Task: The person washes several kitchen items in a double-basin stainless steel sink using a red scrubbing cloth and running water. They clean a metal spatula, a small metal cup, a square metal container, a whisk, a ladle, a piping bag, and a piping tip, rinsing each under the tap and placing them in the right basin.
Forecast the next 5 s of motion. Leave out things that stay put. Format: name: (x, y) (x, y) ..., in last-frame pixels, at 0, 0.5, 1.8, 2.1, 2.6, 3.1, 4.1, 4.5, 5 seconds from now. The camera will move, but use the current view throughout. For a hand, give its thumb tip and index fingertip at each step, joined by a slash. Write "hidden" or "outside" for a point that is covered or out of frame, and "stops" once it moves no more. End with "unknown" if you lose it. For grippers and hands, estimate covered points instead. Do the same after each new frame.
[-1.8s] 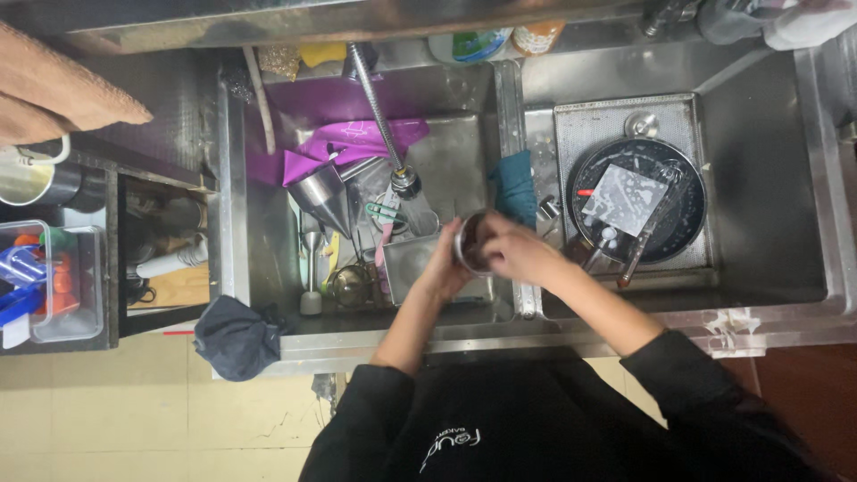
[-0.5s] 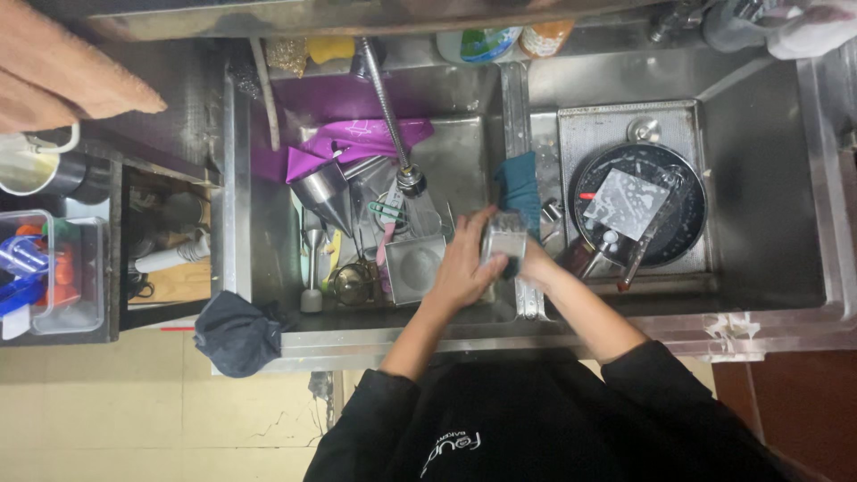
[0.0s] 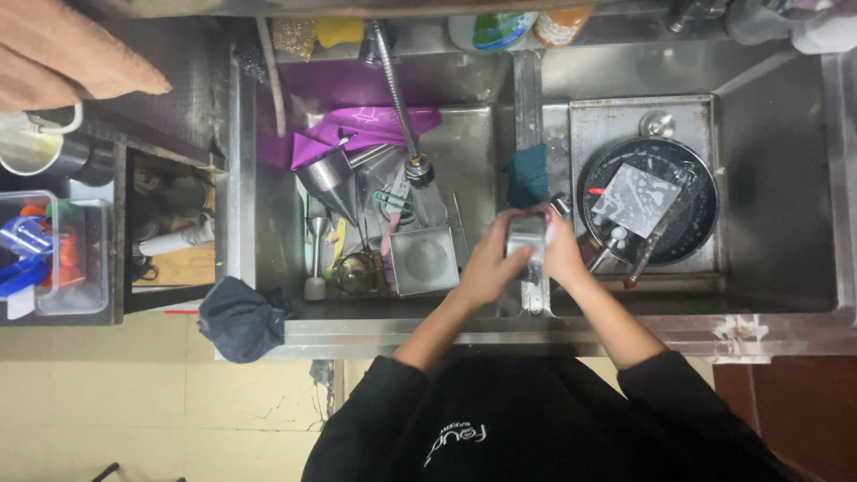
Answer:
red scrubbing cloth: hidden (614, 221) (494, 193) (582, 150) (688, 189) (677, 177) (647, 191) (663, 199) (563, 195)
small round metal cup: (526, 244) (594, 221) (567, 192) hidden hidden hidden hidden hidden hidden
square metal container: (424, 261) (424, 263) (480, 208) (466, 208) (541, 245) (608, 277) (596, 285) (600, 231) (602, 220)
left hand: (527, 248)/(515, 214) (457, 238)/(451, 237) (454, 220)/(418, 189) (443, 218)/(406, 191) (502, 258)/(489, 202) (593, 298)/(643, 247) (601, 288)/(632, 248) (576, 205)/(579, 183) (557, 203)/(538, 159)
right hand: (518, 249)/(526, 220) (609, 229)/(616, 218) (501, 201)/(515, 193) (591, 145)/(599, 147) (713, 164)/(699, 162) (693, 154)/(678, 144) (674, 173)/(651, 167) (680, 191)/(675, 197) (555, 196)/(558, 182)

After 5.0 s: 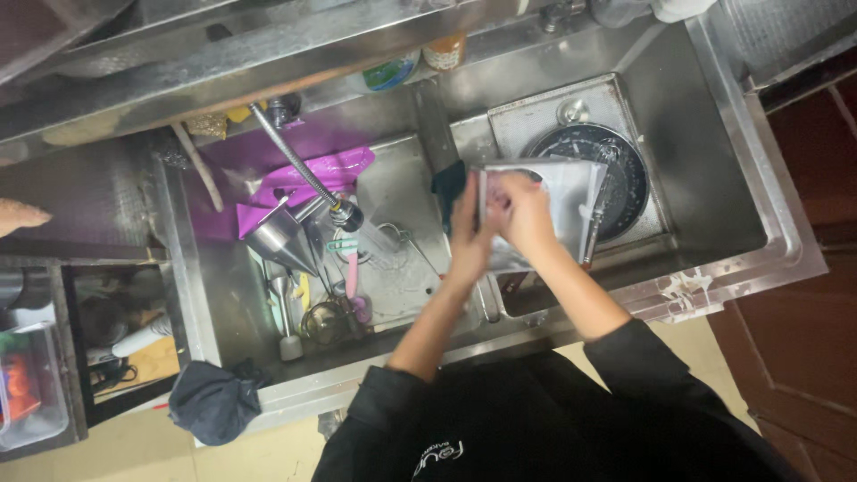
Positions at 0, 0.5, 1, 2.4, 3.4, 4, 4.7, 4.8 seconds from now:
red scrubbing cloth: (497, 199) (519, 182) hidden hidden (555, 253) (484, 195) (564, 179) (548, 213)
square metal container: (538, 214) (502, 206) (522, 196) (553, 221) (527, 256) stops
small strainer with green handle: (367, 244) (367, 244) (367, 244) (367, 244) (385, 239) (477, 235) (524, 200) (522, 194)
left hand: (493, 208)/(466, 172) (502, 222)/(455, 186) (515, 224)/(478, 180) (578, 260)/(563, 216) (405, 253)/(399, 233) (475, 214)/(480, 203) (501, 202)/(508, 201) (499, 192)/(505, 194)
right hand: (491, 202)/(489, 189) (518, 172)/(523, 161) (511, 244)/(517, 240) (576, 218)/(569, 215) (556, 259)/(553, 241) (474, 204)/(469, 188) (574, 160)/(560, 162) (562, 172)/(547, 180)

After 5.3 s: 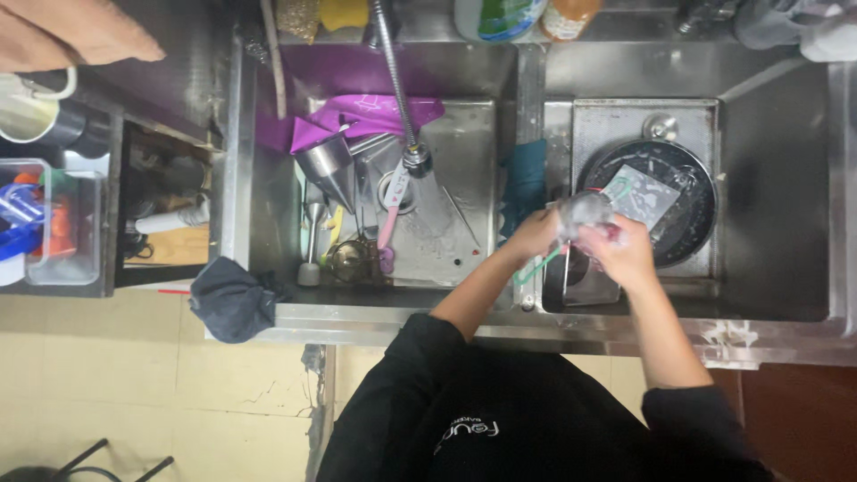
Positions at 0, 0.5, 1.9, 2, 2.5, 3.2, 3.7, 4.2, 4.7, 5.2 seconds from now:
red scrubbing cloth: (593, 238) (638, 262) (544, 226) (549, 235) (590, 211) (620, 277) (630, 252) (561, 244) (488, 200) (469, 240)
small strainer with green handle: (584, 214) (621, 258) hidden hidden hidden hidden hidden hidden hidden hidden
small wire whisk: hidden hidden (510, 222) (517, 226) (547, 242) hidden hidden hidden hidden hidden
glass cup with handle: (351, 261) (351, 261) (351, 261) (351, 261) (351, 261) (351, 261) (370, 244) (446, 194) (483, 198) (464, 251)
left hand: (567, 213)/(569, 224) (353, 251)/(340, 227) (493, 225)/(499, 224) (493, 233)/(500, 231) (519, 243)/(521, 239) (385, 243)/(377, 228) (381, 238)/(380, 239) (439, 207)/(451, 178) (466, 229)/(460, 184) (467, 197)/(481, 211)
right hand: (588, 229)/(588, 229) (626, 256)/(628, 253) (540, 231)/(526, 215) (545, 235)/(531, 221) (596, 212)/(597, 189) (611, 252)/(608, 273) (622, 244)/(631, 242) (569, 233)/(572, 220) (475, 211)/(478, 184) (488, 261)/(465, 256)

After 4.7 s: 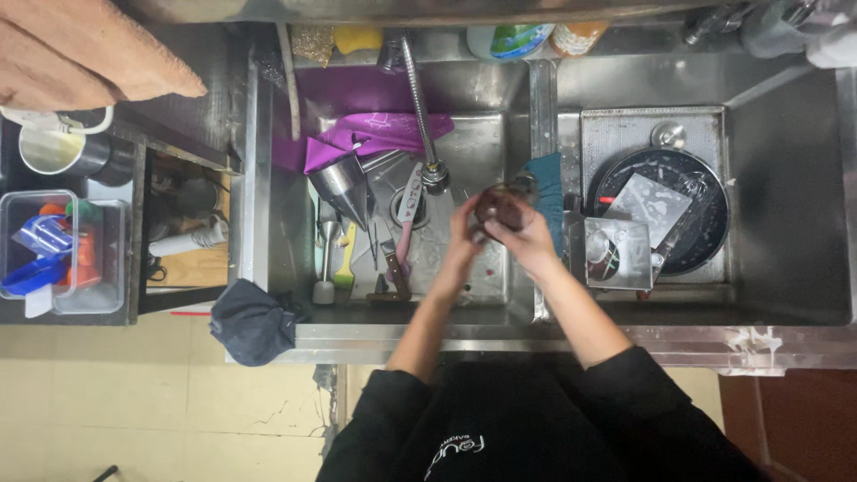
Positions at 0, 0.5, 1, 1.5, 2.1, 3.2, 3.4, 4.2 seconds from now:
red scrubbing cloth: (501, 213) (483, 253) (490, 256) (559, 199) (527, 227) (656, 268) (648, 269) (551, 215)
glass cup with handle: (498, 212) (479, 265) (481, 268) (498, 228) (520, 270) (625, 255) stops
long metal spatula with wooden handle: (387, 248) (387, 248) (387, 248) (387, 248) (387, 248) (386, 237) (399, 235) (577, 185)
left hand: (480, 242)/(472, 198) (479, 210)/(492, 223) (487, 209)/(502, 220) (477, 206)/(484, 202) (516, 233)/(518, 225) (412, 259)/(389, 261) (423, 241)/(419, 248) (527, 249)/(531, 237)
right hand: (488, 224)/(490, 197) (503, 274)/(480, 269) (517, 275)/(494, 269) (553, 200)/(551, 185) (518, 247)/(519, 218) (634, 266)/(655, 276) (636, 271)/(651, 281) (540, 201)/(540, 199)

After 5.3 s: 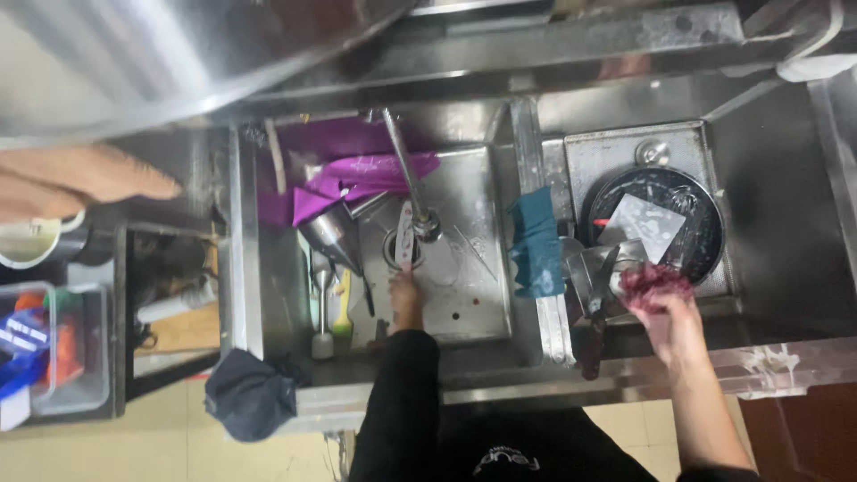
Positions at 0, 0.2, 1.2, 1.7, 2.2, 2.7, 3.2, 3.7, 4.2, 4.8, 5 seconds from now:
red scrubbing cloth: (653, 285) (625, 299) (538, 210) (567, 190) (602, 254) (647, 288) (639, 271) (537, 246) (587, 238) (678, 257) (677, 269)
pink-handled patterned knife: (404, 248) (425, 280) (504, 269) (519, 281) (571, 268) (623, 289) stops
thin black-handled utensil: (367, 291) (367, 291) (367, 291) (367, 291) (367, 291) (367, 291) (400, 274) (514, 249) (578, 265) (595, 280) hidden
left hand: (417, 270)/(408, 251) (452, 269)/(434, 261) (499, 296)/(501, 300) (500, 316)/(503, 315) (585, 298)/(585, 278) (400, 285)/(391, 288) (421, 274)/(410, 265) (519, 265)/(514, 255) (568, 264)/(562, 254) (593, 291)/(584, 279) (610, 294)/(604, 286)
right hand: (656, 298)/(649, 280) (631, 291)/(621, 279) (517, 207)/(514, 206) (546, 179)/(548, 177) (582, 261)/(585, 246) (626, 288)/(630, 275) (624, 264)/(621, 265) (535, 238)/(532, 235) (570, 245)/(570, 238) (698, 241)/(695, 241) (703, 251)/(693, 255)

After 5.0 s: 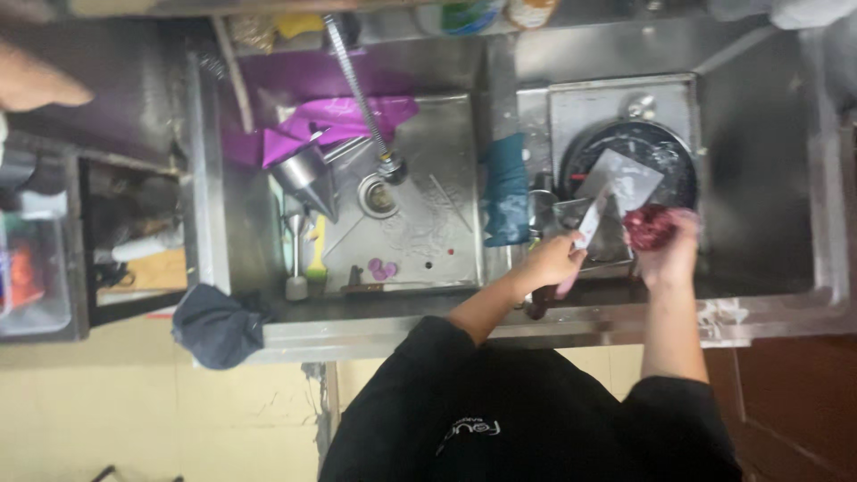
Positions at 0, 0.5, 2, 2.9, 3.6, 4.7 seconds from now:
red scrubbing cloth: (651, 226) (630, 231) (519, 213) (428, 218) (530, 234) hidden
metal piping tip: (355, 274) hidden (411, 187) (398, 202) (380, 197) (403, 228)
left hand: (584, 250)/(580, 242) (373, 273)/(367, 276) (413, 185)/(424, 178) (406, 206)/(400, 200) (364, 191)/(372, 192) (399, 233)/(401, 231)
right hand: (677, 209)/(668, 213) (648, 225)/(648, 220) (534, 214)/(534, 198) (436, 214)/(431, 195) (543, 202)/(533, 211) (488, 243)/(488, 237)

